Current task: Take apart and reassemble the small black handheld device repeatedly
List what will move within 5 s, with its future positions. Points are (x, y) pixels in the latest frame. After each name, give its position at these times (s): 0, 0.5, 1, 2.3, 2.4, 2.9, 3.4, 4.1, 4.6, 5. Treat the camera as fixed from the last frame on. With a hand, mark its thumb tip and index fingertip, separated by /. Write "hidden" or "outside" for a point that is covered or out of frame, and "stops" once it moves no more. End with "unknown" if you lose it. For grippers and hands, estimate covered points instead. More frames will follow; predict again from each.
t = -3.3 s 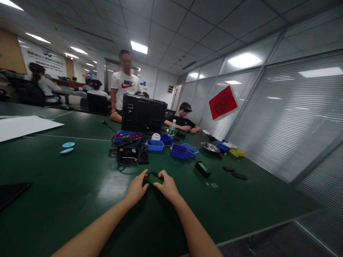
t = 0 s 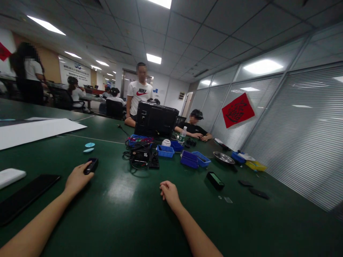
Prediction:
black handheld device casing: (91, 167) (90, 165) (90, 165) (141, 179) (148, 180) (165, 181) (182, 176) (190, 173) (176, 175) (169, 180)
left hand: (92, 170)/(90, 162) (94, 165)/(84, 161) (94, 166)/(82, 164) (142, 184)/(138, 174) (149, 186)/(145, 176) (161, 193)/(160, 176) (159, 190)/(158, 177) stops
right hand: (162, 186)/(160, 185) (163, 185)/(160, 186) (165, 183)/(163, 184) (166, 182)/(165, 183) (166, 182)/(165, 183) (163, 183)/(168, 174) (180, 180)/(187, 173) (188, 176)/(194, 174) (176, 178)/(180, 174) (179, 177)/(184, 173)

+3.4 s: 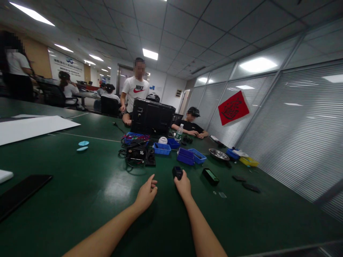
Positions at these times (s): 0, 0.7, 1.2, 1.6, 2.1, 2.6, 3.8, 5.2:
black handheld device casing: (178, 173) (186, 170) (173, 172) (166, 178) (164, 176) (166, 176) (162, 179) (158, 180)
green circuit board with small display: hidden hidden (183, 172) (183, 171) (184, 173) (184, 173) (177, 172) (169, 177)
left hand: (155, 188)/(154, 175) (155, 188)/(154, 175) (155, 188)/(154, 175) (155, 189)/(155, 176) (155, 189)/(158, 179) (154, 185)/(156, 176) (161, 190)/(165, 186) (159, 186)/(153, 167)
right hand: (177, 177)/(183, 170) (184, 173)/(190, 171) (172, 176)/(177, 171) (175, 174)/(180, 170) (166, 178)/(169, 173) (167, 180)/(171, 172) (180, 174)/(183, 172) (173, 183)/(171, 174)

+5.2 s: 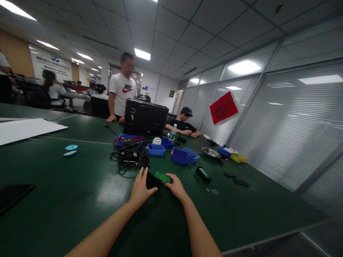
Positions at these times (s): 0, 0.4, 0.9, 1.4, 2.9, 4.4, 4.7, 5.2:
black handheld device casing: (152, 181) (155, 185) (155, 185) (154, 185) (164, 177) (139, 177) (130, 181) (95, 174)
green circuit board with small display: (163, 178) (164, 178) (162, 172) (156, 180) hidden hidden hidden hidden
left hand: (153, 187)/(147, 168) (152, 192)/(151, 175) (151, 191)/(148, 180) (150, 191)/(149, 178) (147, 186)/(146, 173) (139, 185)/(135, 172) (130, 188)/(126, 174) (96, 181)/(89, 170)
right hand: (167, 184)/(166, 175) (166, 184)/(167, 176) (166, 179)/(165, 171) (161, 185)/(159, 176) (165, 184)/(167, 173) (145, 186)/(142, 182) (149, 180)/(146, 180) (152, 177)/(150, 179)

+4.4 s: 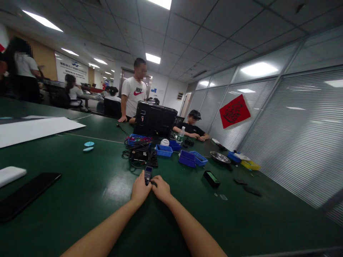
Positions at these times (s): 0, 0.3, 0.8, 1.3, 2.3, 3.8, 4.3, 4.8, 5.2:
black handheld device casing: (148, 176) (141, 178) (110, 169) (91, 162) (112, 169) (184, 173) (186, 172) (174, 172) (169, 174)
left hand: (148, 183)/(145, 171) (140, 185)/(137, 172) (111, 175)/(105, 165) (94, 164)/(82, 158) (113, 172)/(109, 167) (149, 181)/(149, 174) (151, 182)/(151, 177) stops
right hand: (153, 185)/(151, 181) (158, 179)/(155, 179) (161, 177)/(158, 179) (160, 177)/(158, 179) (159, 178)/(157, 180) (183, 178)/(188, 173) (185, 176)/(190, 175) (174, 174)/(179, 171) (170, 176)/(174, 172)

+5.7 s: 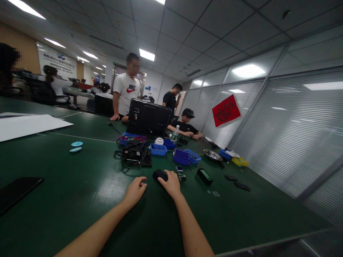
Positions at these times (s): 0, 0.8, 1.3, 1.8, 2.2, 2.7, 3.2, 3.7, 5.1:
black handheld device casing: (160, 176) (157, 180) (155, 181) (155, 181) (154, 180) (158, 186) (156, 185) (155, 186) (163, 176)
green circuit board with small display: (181, 173) (179, 173) (174, 173) (170, 174) (165, 174) (165, 176) (165, 167) (157, 179) (164, 174)
left hand: (144, 184)/(146, 179) (158, 192)/(162, 189) (157, 192)/(161, 191) (156, 191)/(160, 189) (155, 190)/(159, 184) (154, 192)/(154, 177) (152, 190)/(149, 180) (151, 189)/(149, 179) (147, 185)/(148, 175)
right hand: (162, 177)/(165, 171) (182, 173)/(185, 175) (174, 177)/(174, 173) (172, 174)/(175, 177) (166, 178)/(170, 171) (167, 180)/(168, 173) (168, 174)/(169, 168) (163, 185)/(161, 176) (166, 176)/(168, 175)

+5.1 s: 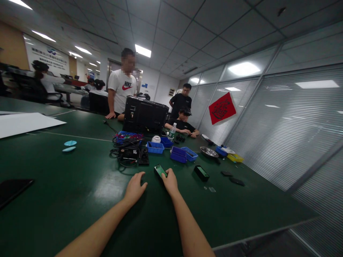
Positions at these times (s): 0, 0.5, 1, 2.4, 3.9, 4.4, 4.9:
black handheld device casing: (160, 174) (152, 173) (145, 176) (103, 173) (68, 167) (68, 166) hidden
left hand: (144, 183)/(145, 173) (143, 182)/(145, 175) (136, 179)/(139, 171) (103, 179)/(101, 166) (75, 166)/(57, 164) (74, 166)/(60, 165) unknown
right hand: (163, 174)/(165, 173) (153, 180)/(153, 173) (144, 181)/(144, 177) (152, 178)/(149, 179) stops

